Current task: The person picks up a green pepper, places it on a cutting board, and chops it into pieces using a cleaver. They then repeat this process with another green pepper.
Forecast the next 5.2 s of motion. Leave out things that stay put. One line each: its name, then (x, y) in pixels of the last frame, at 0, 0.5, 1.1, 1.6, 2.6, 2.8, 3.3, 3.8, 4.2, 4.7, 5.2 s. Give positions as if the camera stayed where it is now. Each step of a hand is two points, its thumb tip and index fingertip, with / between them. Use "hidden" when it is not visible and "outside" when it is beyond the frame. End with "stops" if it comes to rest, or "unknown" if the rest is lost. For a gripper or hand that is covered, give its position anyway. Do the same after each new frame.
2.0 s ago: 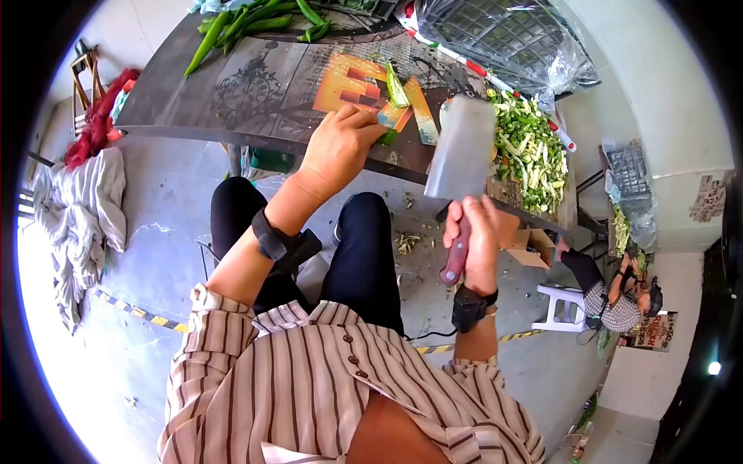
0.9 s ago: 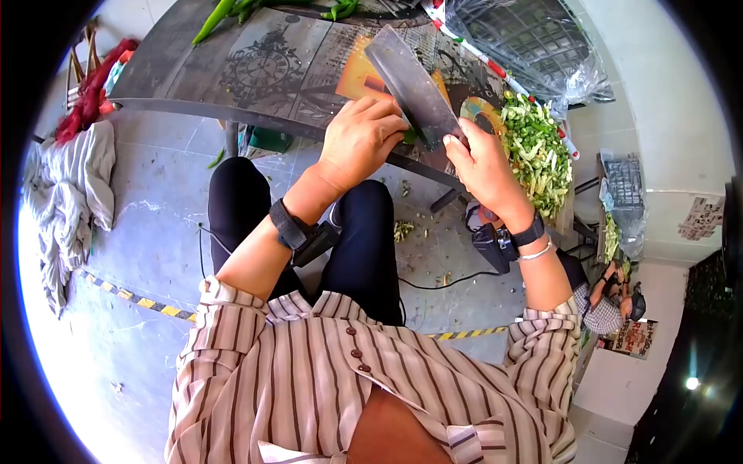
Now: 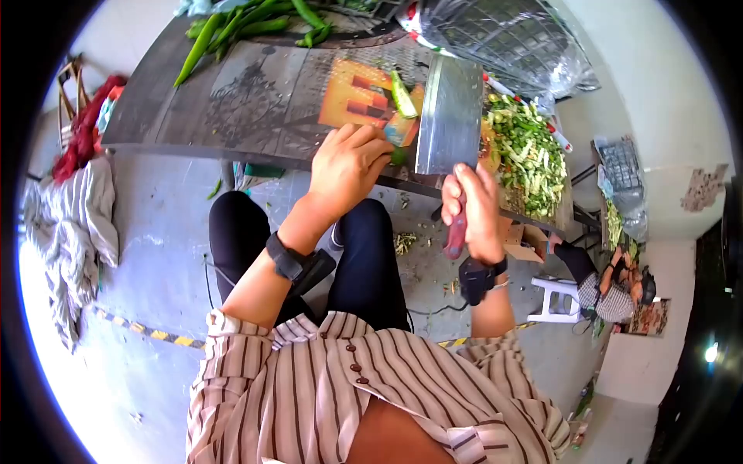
cleaver with a reddish-brown handle: (449, 130) (465, 160) (449, 179) stops
left hand: (386, 160)/(389, 150) (387, 157)/(391, 149) (386, 155)/(391, 147) (385, 151)/(392, 148) (384, 151)/(392, 147) (384, 150)/(391, 147) (385, 145)/(394, 137) (417, 151)/(433, 128) (402, 164)/(433, 108) outside/(675, 293) unknown
right hand: (459, 166)/(456, 176) (467, 195)/(462, 204) (451, 210)/(447, 218) stops

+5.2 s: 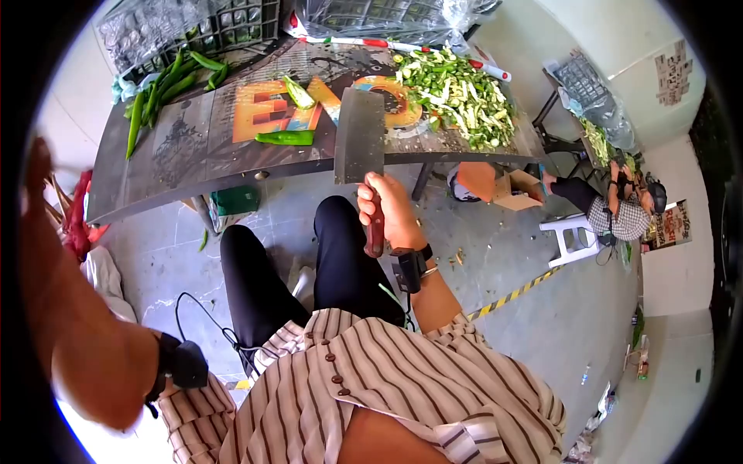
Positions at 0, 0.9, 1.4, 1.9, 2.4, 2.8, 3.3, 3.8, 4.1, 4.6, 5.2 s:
cleaver with a reddish-brown handle: (360, 145) (361, 144) (361, 146) (360, 149) (363, 147) (363, 147) (362, 158) (360, 140) (371, 127) (377, 109) (371, 126)
green pepper half with glossy skin: (286, 138) (286, 138) (286, 138) (286, 138) (286, 138) (298, 137) (299, 138) (298, 120) (304, 128) (282, 100) (287, 113)
green pepper half with pale seeded interior: (298, 93) (298, 93) (298, 93) (298, 93) (298, 93) (298, 93) (298, 93) (298, 93) (292, 85) (281, 73) (278, 73)
right hand: (370, 175)/(370, 183) (370, 175)/(372, 188) (373, 178)/(376, 191) (372, 178)/(374, 190) (374, 178)/(374, 187) (372, 179)/(374, 187) (383, 181)/(383, 188) (388, 157)/(391, 166) (393, 147)/(395, 157) (388, 134)/(396, 142) (377, 147)/(384, 149)

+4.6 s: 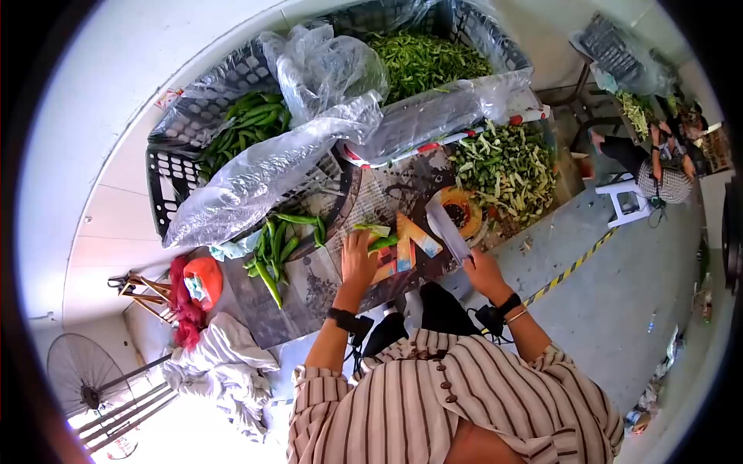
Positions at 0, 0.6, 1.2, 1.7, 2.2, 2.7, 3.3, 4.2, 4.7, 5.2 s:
cleaver with a reddish-brown handle: (450, 234) (448, 244) (383, 251) (380, 250) (387, 246) (381, 241) (386, 247) (367, 233) (380, 244) (385, 248)
green pepper half with glossy skin: (382, 244) (390, 254) (385, 260) hidden hidden hidden hidden hidden hidden hidden
left hand: (374, 253)/(369, 229) (388, 261)/(390, 252) (387, 262)/(387, 254) (386, 260)/(386, 253) (387, 261)/(386, 255) stops
right hand: (463, 260)/(468, 259) (457, 266)/(460, 259) (413, 271)/(411, 262) (411, 267)/(414, 265) (408, 261)/(410, 256) (396, 257)/(400, 254) (402, 263)/(408, 262) (390, 255)/(397, 256) (403, 266)/(411, 266) (408, 268)/(417, 268)

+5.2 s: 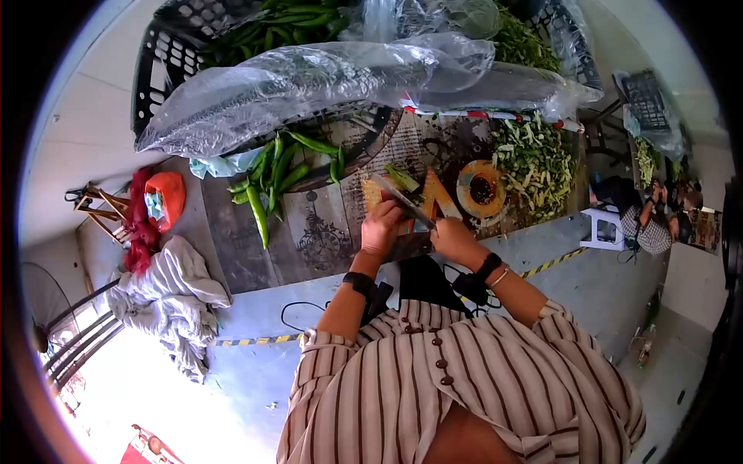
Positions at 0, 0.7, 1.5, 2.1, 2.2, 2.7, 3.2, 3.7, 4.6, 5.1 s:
cleaver with a reddish-brown handle: (406, 203) (397, 193) (399, 187) (387, 182) (390, 176) (390, 194) (394, 200) (383, 180) (376, 189) (391, 182)
green pepper half with glossy skin: hidden (404, 214) (398, 210) (398, 205) (396, 208) (394, 210) (396, 211) (391, 211) stops
left hand: (406, 221)/(403, 213) (393, 215)/(397, 208) (384, 211)/(387, 207) (386, 210)/(386, 208) (384, 210)/(386, 206) (386, 213)/(385, 210) (385, 213)/(385, 208) stops
right hand: (428, 232)/(435, 233) (414, 223)/(422, 227) (419, 222)/(425, 224) (411, 218)/(416, 219) (409, 211)/(416, 213) (412, 226)/(418, 227) (418, 230)/(426, 232) (405, 214)/(413, 216) (396, 220)/(402, 224) (403, 219)/(412, 223)

